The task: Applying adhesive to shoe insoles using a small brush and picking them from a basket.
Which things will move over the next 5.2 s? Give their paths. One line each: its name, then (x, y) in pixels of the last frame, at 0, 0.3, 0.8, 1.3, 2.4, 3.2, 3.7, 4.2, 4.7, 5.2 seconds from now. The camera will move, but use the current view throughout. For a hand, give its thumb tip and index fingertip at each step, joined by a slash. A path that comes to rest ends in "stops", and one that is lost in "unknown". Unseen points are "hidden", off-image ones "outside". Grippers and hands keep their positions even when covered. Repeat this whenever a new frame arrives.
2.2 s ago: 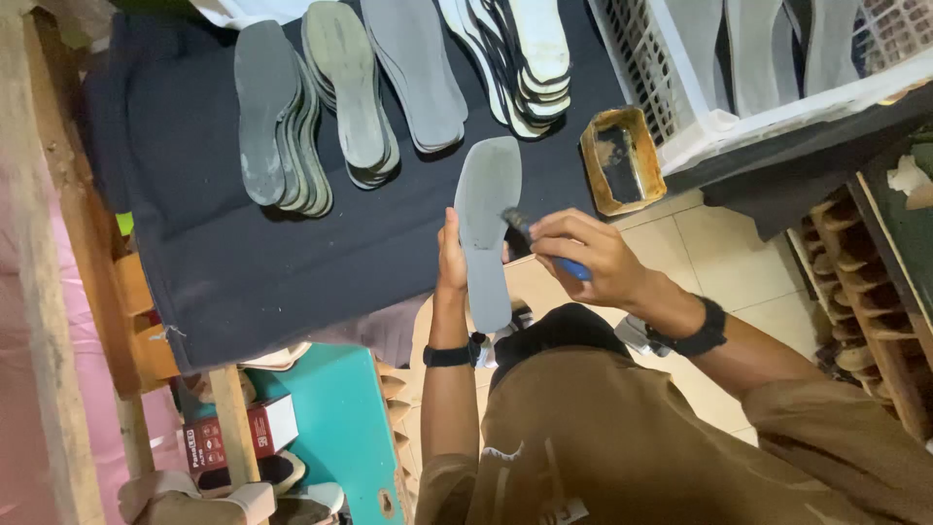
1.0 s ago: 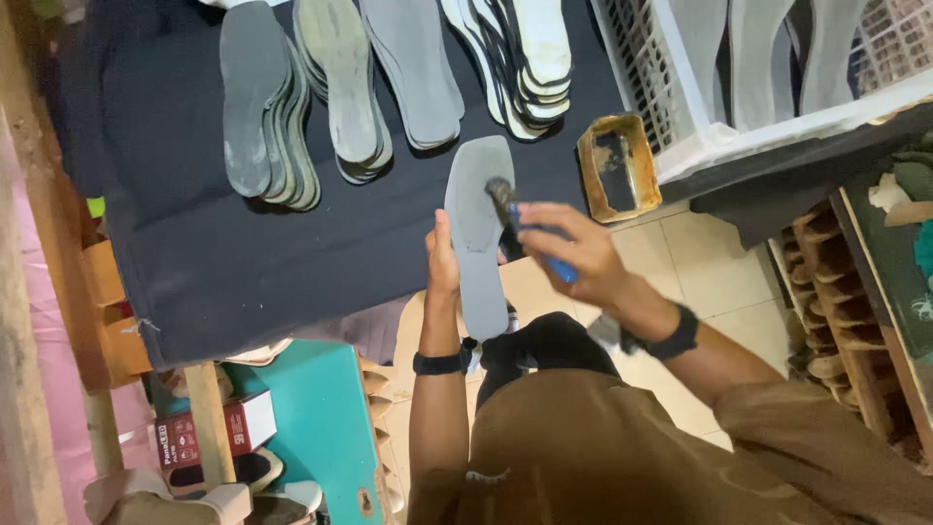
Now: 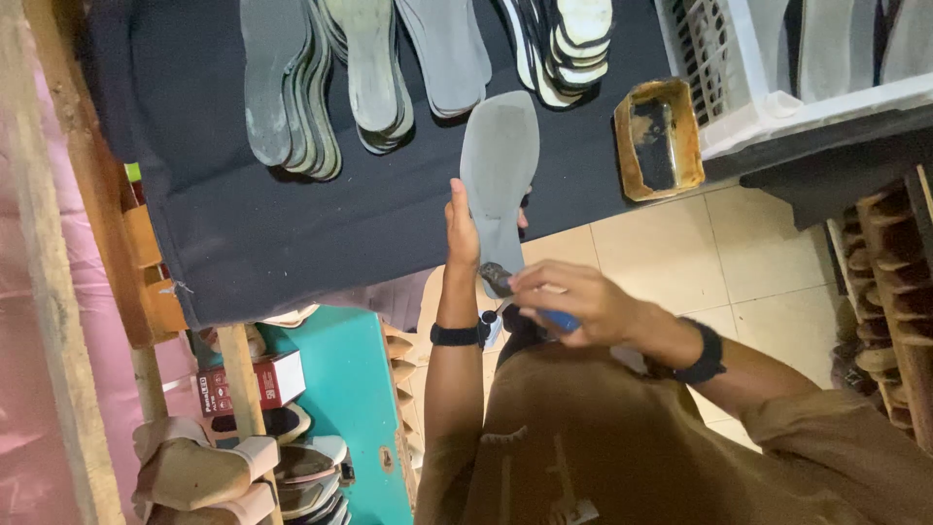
grey insole: (497, 187) (495, 191) (497, 187) (487, 179) (490, 181) (495, 184) (496, 177) (490, 175) (480, 180) (474, 183)
blue-handled glue brush: (531, 302) (554, 211) (541, 270) (524, 284) (528, 258) (552, 280) (564, 246) (573, 216) (562, 238) (572, 278)
left hand: (451, 181)/(512, 188) (453, 182)/(506, 178) (452, 177)/(517, 174) (440, 169)/(506, 165) (443, 171)/(515, 172) (449, 177)/(518, 170) (448, 175)/(523, 169) (440, 179)/(520, 168) (432, 181)/(502, 167) (429, 188)/(496, 170)
right hand: (536, 317)/(518, 305) (546, 221)/(545, 207) (534, 284)/(525, 272) (521, 293)/(509, 282) (534, 265)/(521, 253) (557, 295)/(540, 283) (575, 260)/(564, 250) (572, 234)/(567, 217) (556, 252)/(552, 244) (566, 297)/(557, 286)

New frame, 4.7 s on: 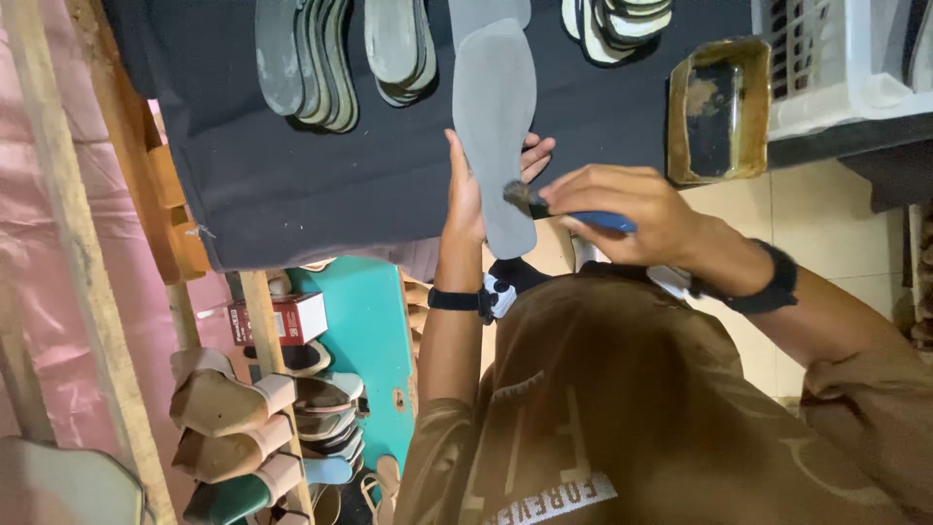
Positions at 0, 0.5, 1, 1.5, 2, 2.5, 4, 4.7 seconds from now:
blue-handled glue brush: (571, 211) (577, 256) (570, 276) (548, 265) (574, 163) (571, 254) (541, 193) (554, 157)
left hand: (443, 132)/(521, 121) (438, 140)/(515, 125) (437, 142)/(514, 127) (436, 145)/(509, 126) (446, 145)/(512, 126) (444, 143)/(515, 113) (456, 129)/(528, 139) (466, 121)/(529, 131)
right hand: (563, 225)/(559, 217) (568, 276)/(560, 263) (566, 289)/(557, 283) (554, 279)/(537, 272) (561, 180)/(557, 166) (562, 268)/(553, 258) (524, 223)/(519, 209) (533, 169)/(524, 160)

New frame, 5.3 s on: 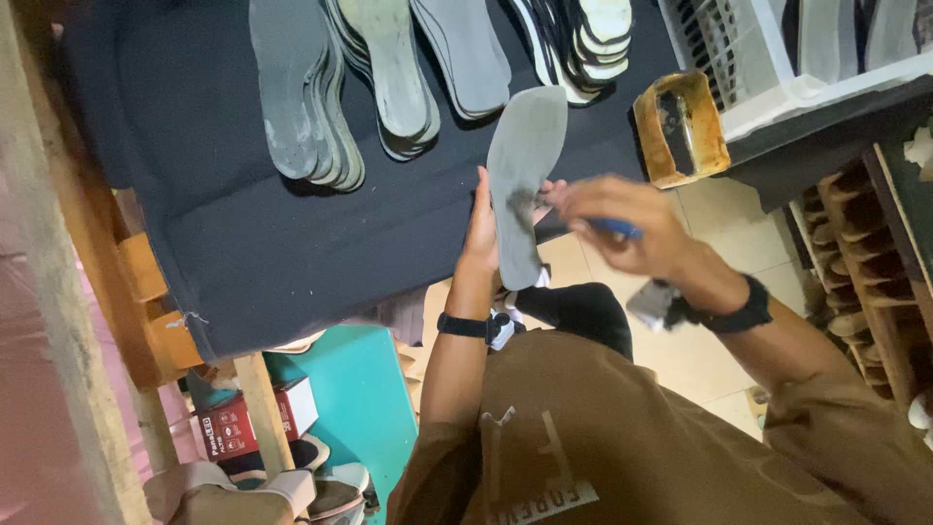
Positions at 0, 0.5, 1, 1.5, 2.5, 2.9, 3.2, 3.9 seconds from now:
blue-handled glue brush: (577, 217) (569, 268) (558, 249) (562, 221) (591, 264) (587, 288) (601, 239) (578, 267)
right hand: (571, 228)/(565, 217) (566, 277)/(555, 265) (566, 262)/(552, 241) (556, 230)/(550, 221) (579, 283)/(577, 275) (579, 294)/(576, 288) (593, 250)/(591, 243) (574, 275)/(570, 266)

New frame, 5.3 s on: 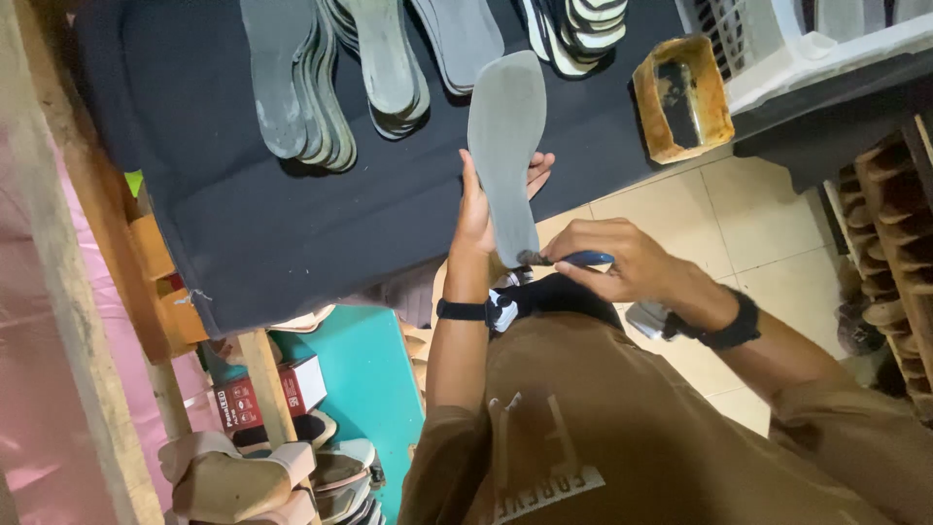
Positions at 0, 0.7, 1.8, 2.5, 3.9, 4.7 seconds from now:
grey insole: (506, 153) (505, 154) (500, 155) (501, 159) (504, 162) (722, 166)
blue-handled glue brush: (567, 258) (562, 225) (586, 253) (661, 249) (680, 101) (694, 82)
left hand: (460, 150)/(532, 147) (457, 153)/(533, 152) (454, 155)/(525, 151) (451, 153)/(526, 152) (456, 151)/(529, 150) (660, 136)/(709, 163)
right hand: (559, 267)/(557, 258) (551, 232)/(548, 220) (578, 274)/(571, 266) (657, 252)/(651, 243) (640, 160)/(664, 107) (803, 149)/(783, 123)

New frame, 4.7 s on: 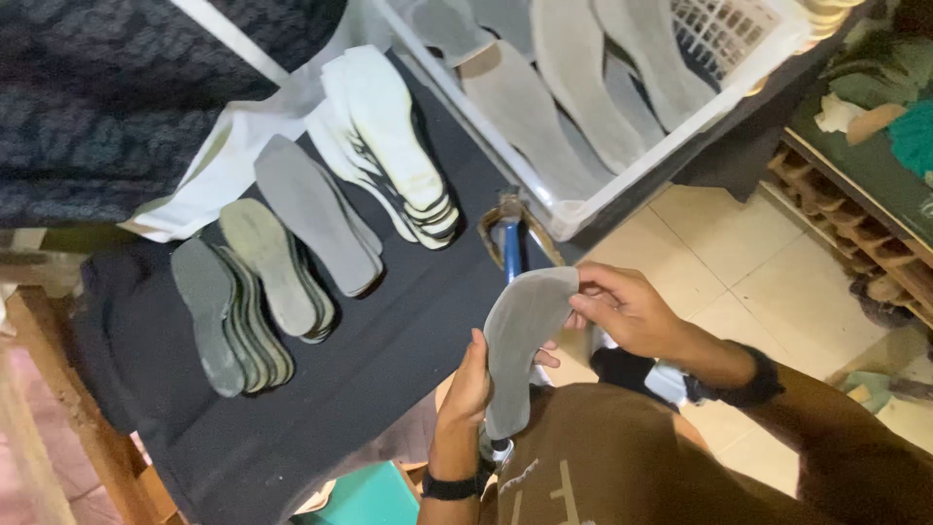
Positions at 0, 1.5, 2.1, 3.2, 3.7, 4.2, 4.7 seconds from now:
grey insole: (519, 338) (561, 32) outside outside hidden hidden hidden
left hand: (472, 323)/(533, 315) (408, 346)/(429, 332) (401, 342)/(425, 329) (405, 336)/(426, 326) (433, 373)/(447, 358) (423, 458)/(435, 438) (313, 523)/(327, 501)
right hand: (578, 303)/(560, 283) outside outside (522, 39)/outside (767, 135)/(746, 97) (563, 355)/(536, 329) (339, 425)/(328, 410)

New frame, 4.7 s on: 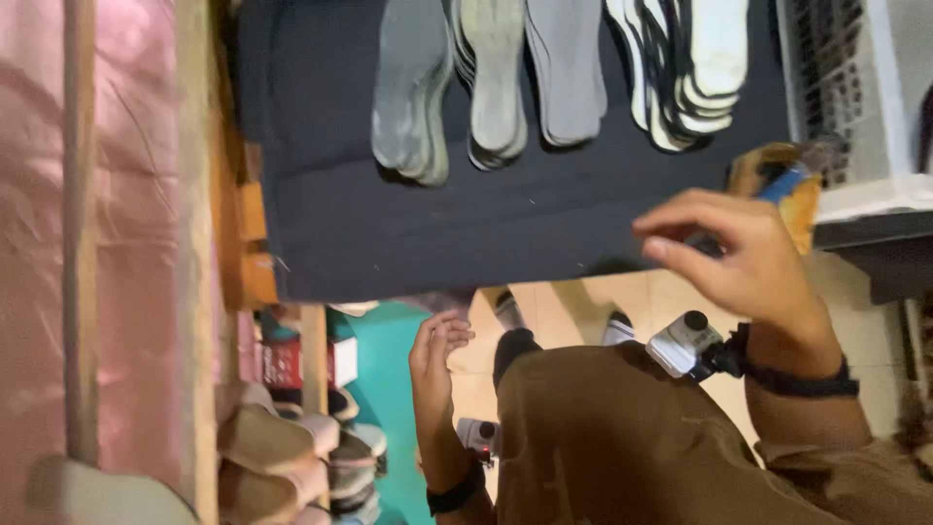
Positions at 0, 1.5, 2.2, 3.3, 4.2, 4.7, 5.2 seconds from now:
blue-handled glue brush: (781, 185) (781, 185) (781, 185) (802, 200) (801, 230) (809, 241) (820, 257)
grey insole: (566, 61) (570, 22) (543, 240) (578, 241) (570, 237) stops
left hand: (440, 326)/(455, 315) (383, 282)/(402, 275) (558, 235)/(560, 193) (557, 229)/(611, 218) (546, 234)/(600, 207) stops
right hand: (650, 240)/(642, 220) (551, 117)/(595, 79) (629, 316)/(630, 272) (825, 241)/(827, 210) (816, 233)/(843, 218) (828, 241)/(853, 225) (834, 259)/(866, 246)

